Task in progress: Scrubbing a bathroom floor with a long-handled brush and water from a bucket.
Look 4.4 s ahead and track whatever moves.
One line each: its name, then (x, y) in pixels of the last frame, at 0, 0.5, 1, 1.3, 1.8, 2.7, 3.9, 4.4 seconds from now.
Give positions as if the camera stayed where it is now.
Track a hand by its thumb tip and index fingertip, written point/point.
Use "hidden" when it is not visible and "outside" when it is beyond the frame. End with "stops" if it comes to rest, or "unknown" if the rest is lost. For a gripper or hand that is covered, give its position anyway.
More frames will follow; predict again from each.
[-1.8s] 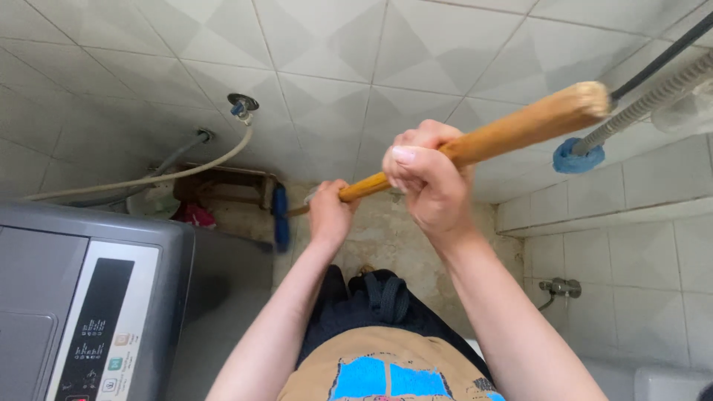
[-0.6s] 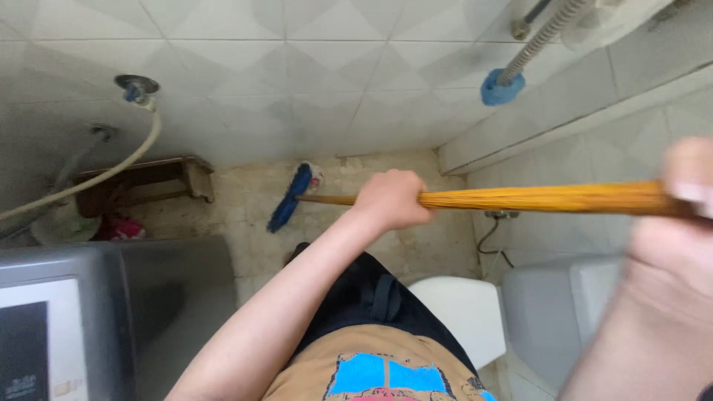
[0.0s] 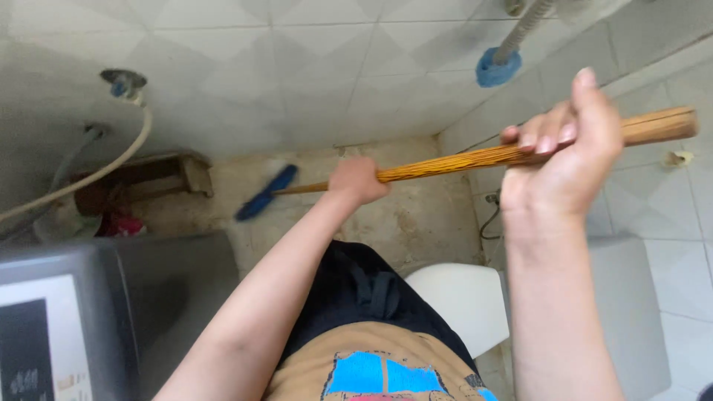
long wooden-handled brush with blue head: (399, 174) (394, 171) (341, 180) (323, 183) (329, 173) (226, 214) (343, 122) (339, 136)
crumpled white and red plastic packet: (253, 174) (219, 186) (219, 186) (219, 186) (219, 186) hidden (269, 153) (253, 184)
left hand: (386, 189)/(376, 180) (372, 185)/(363, 178) (338, 184)/(334, 176) (325, 192)/(318, 185) (332, 185)/(330, 178) (251, 213)/(243, 208) (304, 130)/(305, 145) (305, 146)/(303, 163)
right hand: (598, 79)/(581, 140) (683, 89)/(662, 137) (495, 102)/(474, 141) (462, 86)/(444, 140) (411, 199)/(408, 200) (323, 181)/(335, 180) (464, 1)/(471, 43) outside/(467, 37)

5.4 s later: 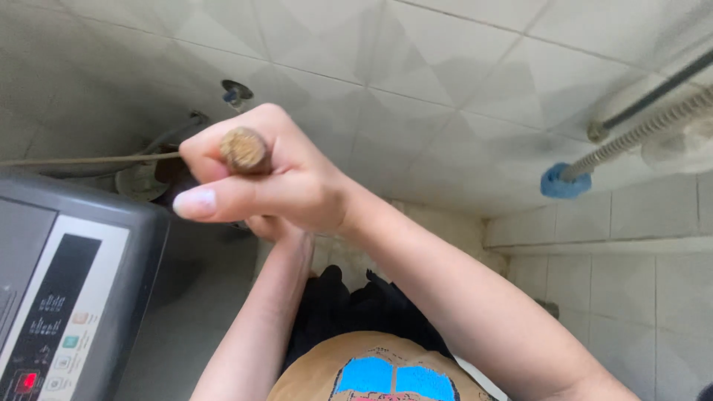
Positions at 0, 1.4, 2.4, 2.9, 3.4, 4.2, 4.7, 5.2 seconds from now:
long wooden-handled brush with blue head: (245, 156) (458, 267) (570, 239) (516, 234) (615, 292) (576, 299) (621, 370) outside
left hand: (239, 206)/(263, 201) (445, 292)/(429, 279) (506, 251)/(495, 249) (466, 241)/(466, 233) (546, 312)/(540, 299) (510, 306)/(514, 295) (535, 347)/(545, 337) (498, 388)/(504, 388)
right hand: (193, 203)/(278, 190) outside outside outside/(701, 284) outside outside outside outside

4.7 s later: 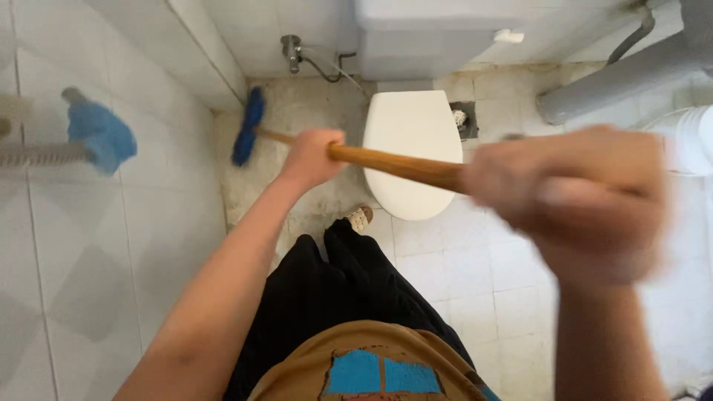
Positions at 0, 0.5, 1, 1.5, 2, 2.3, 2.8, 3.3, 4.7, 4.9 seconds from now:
long wooden-handled brush with blue head: (345, 154) (419, 141) (382, 205) (329, 316) (341, 346) (353, 363) outside outside (679, 376) (676, 381)
left hand: (344, 158)/(331, 152) (391, 170)/(389, 162) (371, 205)/(368, 196) (329, 278)/(326, 268) (324, 294)/(326, 284) (329, 306)/(334, 296) (366, 364)/(369, 355) outside/(464, 400) (591, 335)/(590, 327) (583, 345)/(581, 334)
right hand: (570, 200)/(570, 240) (658, 96)/(646, 178) (541, 285)/(496, 326) outside outside outside outside outside outside outside

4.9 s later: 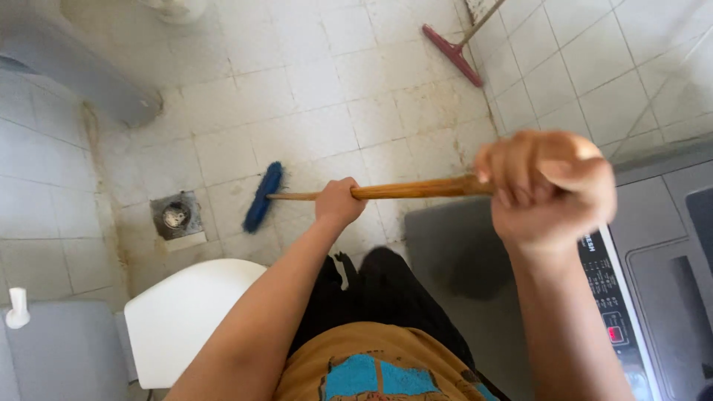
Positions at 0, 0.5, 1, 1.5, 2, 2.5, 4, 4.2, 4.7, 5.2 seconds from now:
long wooden-handled brush with blue head: (367, 193) (313, 156) (268, 107) (362, 17) outside outside outside outside outside outside
left hand: (364, 194)/(354, 193) (332, 167)/(319, 169) (280, 140)/(271, 140) (351, 78)/(342, 77) (378, 4)/outside outside outside outside outside outside
right hand: (555, 155)/(551, 197) (439, 61)/(456, 103) outside/(356, 10) outside outside outside outside outside outside outside

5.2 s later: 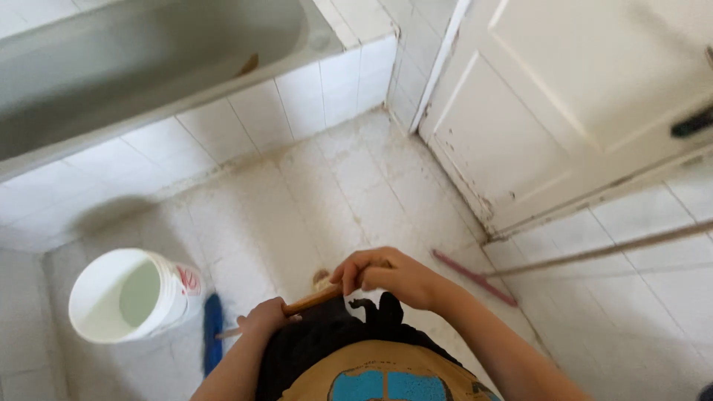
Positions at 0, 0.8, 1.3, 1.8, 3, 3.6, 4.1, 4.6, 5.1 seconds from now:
long wooden-handled brush with blue head: (296, 306) (329, 113) (337, 74) (329, 112) outside (147, 29) (120, 27) (200, 73) (243, 59)
left hand: (298, 320)/(283, 313) (344, 152)/(327, 153) (341, 120)/(330, 123) (324, 158)/(313, 161) (237, 49)/(228, 61) (185, 73)/(177, 82) (167, 81)/(166, 98) (236, 119)/(239, 137) (272, 98)/(279, 113)
right hand: (365, 285)/(353, 293) (400, 30)/(410, 43) outside (378, 31)/(387, 42) outside outside outside outside outside

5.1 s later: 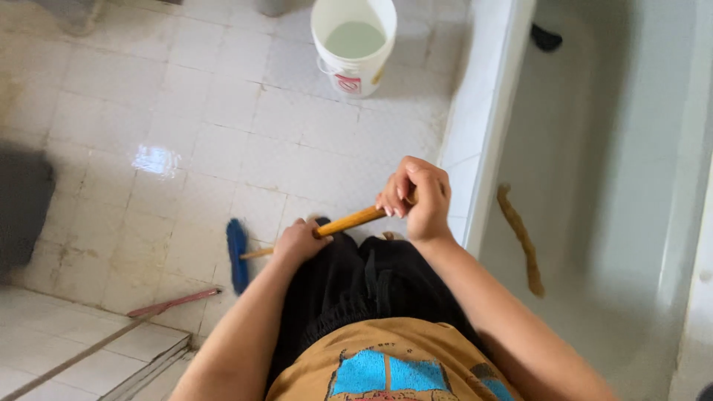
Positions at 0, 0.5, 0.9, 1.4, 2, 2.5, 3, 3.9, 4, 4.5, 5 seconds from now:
long wooden-handled brush with blue head: (328, 229) (262, 273) (176, 327) (130, 372) (190, 358) (242, 344) (265, 329) (258, 259) (257, 258) (202, 295) (117, 326)
left hand: (331, 240)/(317, 235) (282, 268)/(274, 263) (225, 300)/(214, 295) (195, 323)/(188, 322) (252, 311)/(241, 312) (282, 309)/(272, 315) (284, 300)/(277, 303) (277, 238)/(269, 233) (277, 238)/(268, 232) (242, 270)/(231, 268) (185, 291)/(177, 288)
right hand: (413, 167)/(409, 195) (304, 260)/(313, 277) (139, 371)/(160, 381) outside outside (206, 328)/(247, 337) (254, 334)/(286, 330) (260, 333)/(266, 333) (259, 326)/(254, 330) (161, 322)/(168, 324) (47, 364)/(4, 366)

